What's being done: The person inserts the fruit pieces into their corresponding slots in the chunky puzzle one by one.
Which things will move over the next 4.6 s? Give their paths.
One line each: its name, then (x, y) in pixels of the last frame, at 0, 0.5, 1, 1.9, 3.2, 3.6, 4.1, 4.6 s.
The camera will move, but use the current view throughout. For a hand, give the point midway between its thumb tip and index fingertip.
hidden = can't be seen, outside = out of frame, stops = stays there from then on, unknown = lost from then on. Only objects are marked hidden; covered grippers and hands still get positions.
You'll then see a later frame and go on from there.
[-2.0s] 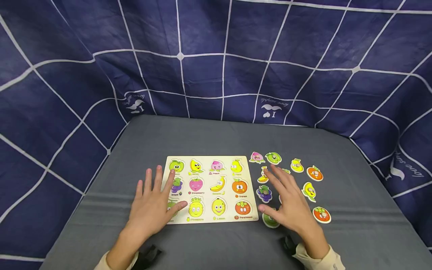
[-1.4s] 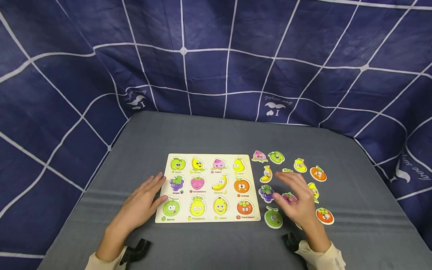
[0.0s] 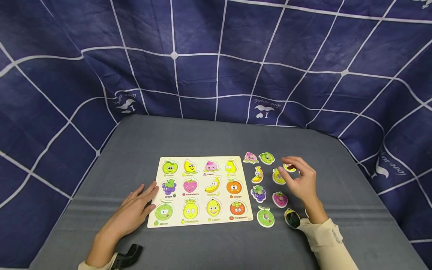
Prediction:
right hand: (282, 165) (277, 162) (276, 158) (270, 158) (269, 158) (269, 158) (270, 159) (266, 163)

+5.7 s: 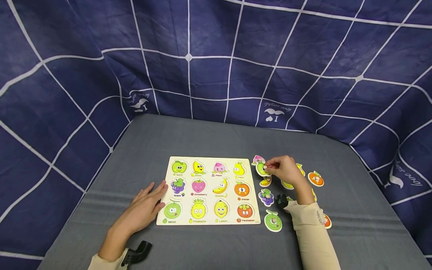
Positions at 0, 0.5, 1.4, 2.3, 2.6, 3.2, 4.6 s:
green apple puzzle piece: (263, 169) (257, 167) (245, 165) (229, 166) (223, 167) (217, 167) (200, 167)
right hand: (264, 170) (259, 169) (245, 166) (228, 168) (222, 169) (216, 169) (198, 168)

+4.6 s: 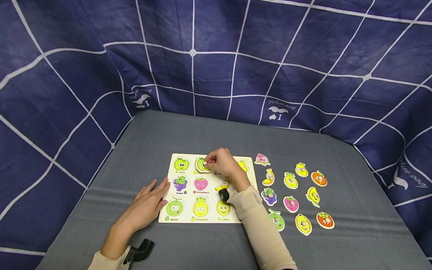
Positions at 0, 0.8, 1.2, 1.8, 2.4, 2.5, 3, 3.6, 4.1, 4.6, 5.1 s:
green apple puzzle piece: (203, 165) (196, 165) (190, 163) (185, 163) stops
right hand: (201, 166) (193, 166) (188, 164) (183, 164) (179, 164) (178, 164) (178, 165) (181, 165) (188, 165) (195, 165) (204, 164)

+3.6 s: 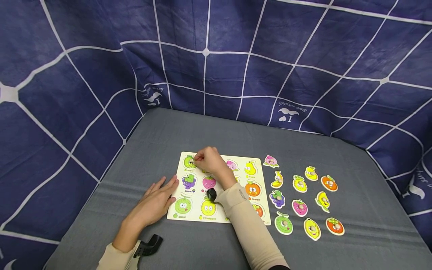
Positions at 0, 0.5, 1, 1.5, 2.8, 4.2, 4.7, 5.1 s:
right hand: (191, 163) (197, 163) (205, 164) (213, 163) (246, 166) (275, 177) (288, 181) (300, 185)

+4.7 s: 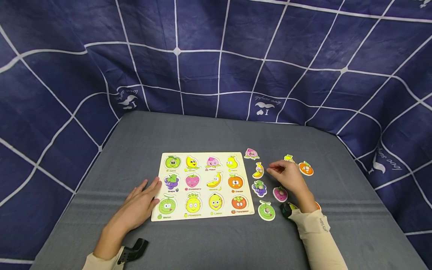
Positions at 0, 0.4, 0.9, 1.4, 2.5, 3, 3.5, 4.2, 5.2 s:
yellow mango puzzle piece: (301, 185) (301, 185) (301, 185) (301, 185) (300, 184) (301, 184) (299, 182) (288, 179) (271, 175)
right hand: (268, 171) (279, 173) (292, 175) (302, 183) (303, 187) (304, 186) (302, 184) (290, 182) (272, 178)

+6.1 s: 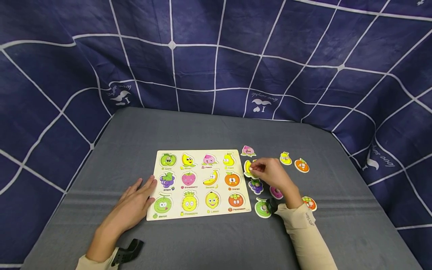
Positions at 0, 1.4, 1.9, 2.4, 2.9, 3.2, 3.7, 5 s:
yellow mango puzzle piece: (250, 170) (231, 164) (221, 164) (214, 162) (209, 162) (205, 161) (201, 161) (192, 160)
right hand: (249, 172) (230, 167) (220, 167) (212, 165) (207, 164) (203, 163) (198, 164) (189, 162)

